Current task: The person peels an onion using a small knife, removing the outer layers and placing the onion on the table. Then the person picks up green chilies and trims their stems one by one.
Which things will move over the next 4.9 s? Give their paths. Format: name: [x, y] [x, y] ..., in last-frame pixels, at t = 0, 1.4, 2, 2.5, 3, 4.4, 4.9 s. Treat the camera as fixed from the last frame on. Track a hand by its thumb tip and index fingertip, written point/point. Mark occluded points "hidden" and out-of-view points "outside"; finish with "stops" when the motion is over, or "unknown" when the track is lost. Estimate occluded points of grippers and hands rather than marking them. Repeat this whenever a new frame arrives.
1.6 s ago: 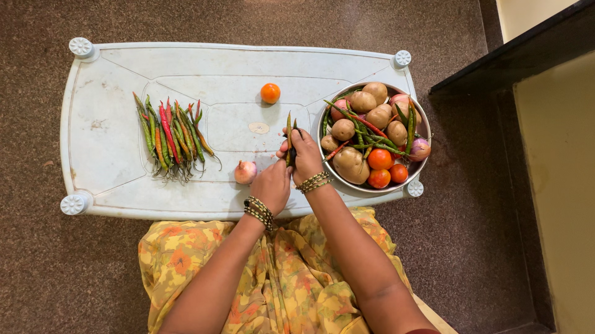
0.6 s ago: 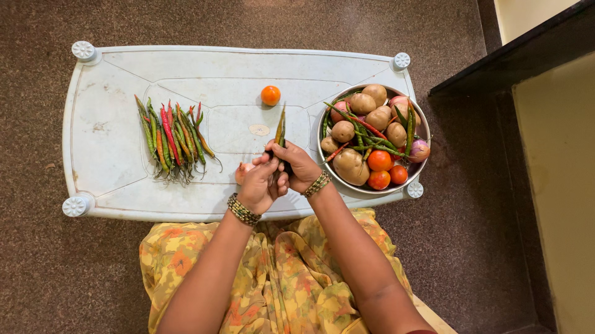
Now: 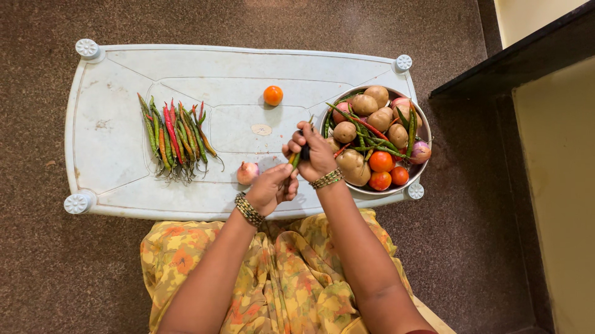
small black cloth: [305, 148] [280, 146] [303, 135] [318, 129] [271, 153] [312, 136] [272, 147]
pair of yellowish and green chilies: [300, 148] [276, 134] [299, 150] [308, 152] [269, 129] [303, 148] [278, 132]
left hand: [289, 165]/[292, 176] [279, 164]/[276, 168] [295, 172]/[286, 177] [298, 175]/[289, 180] [268, 158]/[267, 163] [295, 171]/[287, 178] [275, 159]/[279, 171]
right hand: [309, 123]/[301, 127] [275, 144]/[269, 140] [299, 131]/[295, 127] [326, 120]/[315, 120] [275, 146]/[263, 145] [322, 123]/[309, 125] [271, 146]/[266, 150]

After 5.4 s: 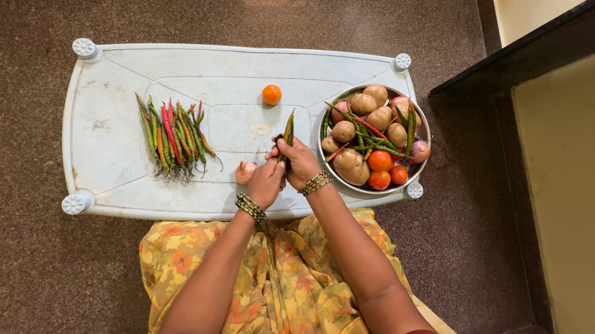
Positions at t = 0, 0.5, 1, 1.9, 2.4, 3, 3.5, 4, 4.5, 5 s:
small black cloth: [281, 145] [301, 135] [297, 138] [305, 144] [309, 146] [270, 145] [297, 134] [386, 128] [399, 126] [430, 126]
pair of yellowish and green chilies: [287, 135] [298, 150] [283, 138] [287, 138] [305, 152] [279, 132] [296, 144] [319, 127] [224, 94] hidden
left hand: [282, 161]/[280, 173] [289, 168]/[285, 179] [279, 161]/[279, 173] [285, 165]/[280, 170] [297, 173]/[288, 179] [274, 159]/[275, 163] [288, 166]/[280, 172] [305, 148]/[298, 153] [232, 111]/[226, 122] [231, 142]/[214, 127]
right hand: [281, 140]/[276, 141] [303, 127]/[297, 129] [309, 125]/[296, 121] [283, 143]/[277, 140] [310, 126]/[307, 122] [270, 148]/[265, 146] [297, 129]/[291, 129] [401, 116]/[393, 112] [420, 112]/[408, 107] [419, 121]/[424, 116]

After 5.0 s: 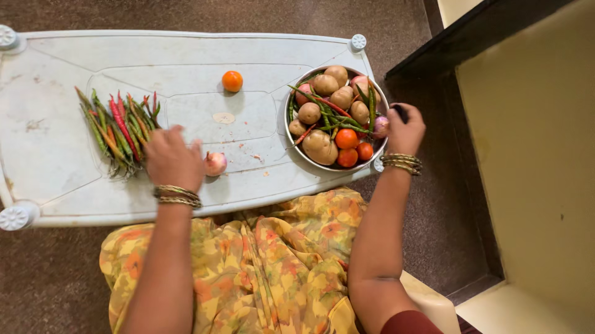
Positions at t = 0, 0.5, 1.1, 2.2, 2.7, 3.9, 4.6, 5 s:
small black cloth: [400, 113] [355, 119] [396, 109] [323, 118] [383, 129] [271, 140] [265, 146] [251, 150]
curved green chili: hidden hidden [383, 103] [269, 132] [260, 130] [232, 127] [254, 129] [242, 127]
dark green chili: [372, 108] [372, 108] [372, 108] [372, 108] [386, 107] [239, 129] [259, 125] [248, 126]
left hand: [200, 145]/[179, 130] [269, 170]/[260, 157] [267, 167]/[259, 156] [269, 159]/[278, 158] [264, 157]/[271, 157] [245, 150]/[253, 151] [259, 158]/[263, 158] [245, 152]/[245, 150]
right hand: [389, 109]/[393, 104] [358, 128]/[354, 113] [386, 109]/[389, 97] [321, 126]/[312, 113] [376, 133]/[388, 128] [269, 129]/[263, 129] [262, 137]/[255, 138] [250, 149]/[243, 141]

